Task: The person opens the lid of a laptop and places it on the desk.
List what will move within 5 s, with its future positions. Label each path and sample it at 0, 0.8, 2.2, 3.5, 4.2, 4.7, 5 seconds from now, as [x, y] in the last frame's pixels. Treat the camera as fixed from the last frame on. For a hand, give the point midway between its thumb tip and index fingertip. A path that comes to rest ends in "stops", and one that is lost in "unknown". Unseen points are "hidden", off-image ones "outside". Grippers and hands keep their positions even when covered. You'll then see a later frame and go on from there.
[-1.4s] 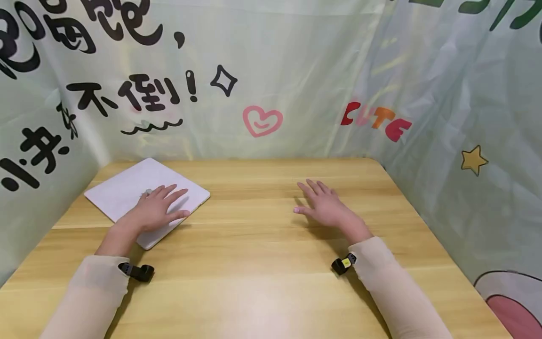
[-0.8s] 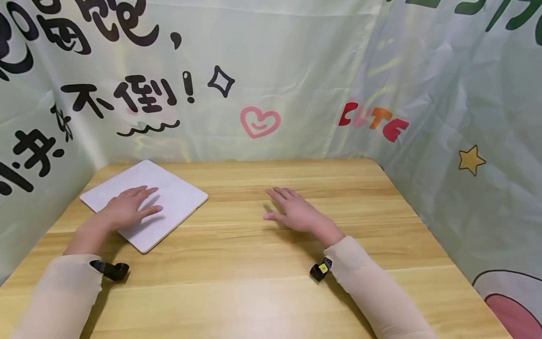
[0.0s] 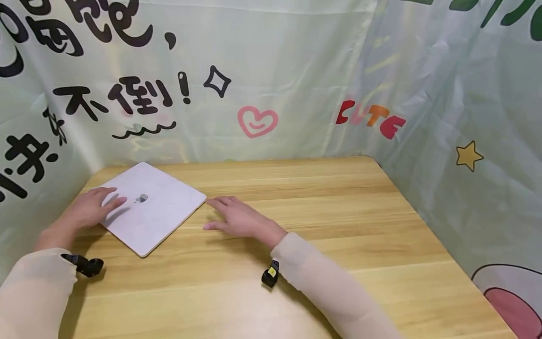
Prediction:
silver laptop: [143, 202] [143, 201] [152, 210] [178, 215] [200, 218] [216, 219] [229, 218]
left hand: [120, 194] [106, 189] [109, 212] [133, 233] [157, 245] [176, 247] [188, 247]
right hand: [208, 214] [181, 216] [186, 233] [201, 251] [233, 246] [253, 245] [266, 244]

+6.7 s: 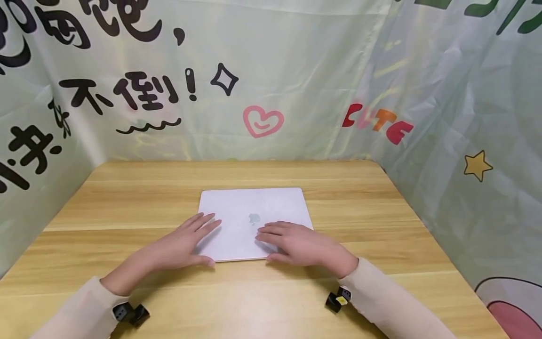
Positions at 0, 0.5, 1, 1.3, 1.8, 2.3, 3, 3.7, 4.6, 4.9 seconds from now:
left hand: [221, 243] [201, 244] [198, 245] unknown
right hand: [265, 250] [256, 253] [257, 253] [257, 252] [257, 253] [257, 251] [260, 244] [261, 231] [265, 208] [267, 202]

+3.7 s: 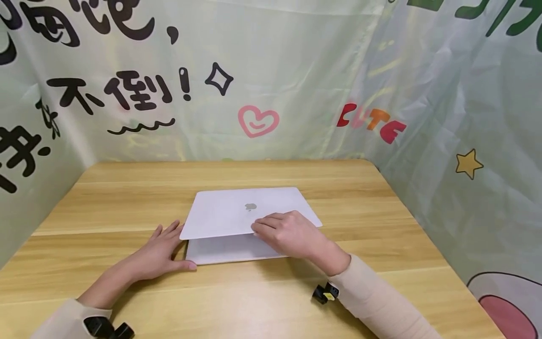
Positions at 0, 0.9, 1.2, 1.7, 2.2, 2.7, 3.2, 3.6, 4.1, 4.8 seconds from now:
silver laptop: [251, 219] [250, 219] [250, 218] [249, 217] [249, 210] [249, 205] [249, 201] [249, 198] [250, 195] [249, 193]
right hand: [258, 232] [262, 208] [264, 203] [262, 187] [261, 166] [259, 152] [259, 144] [258, 136] [257, 129] [255, 122]

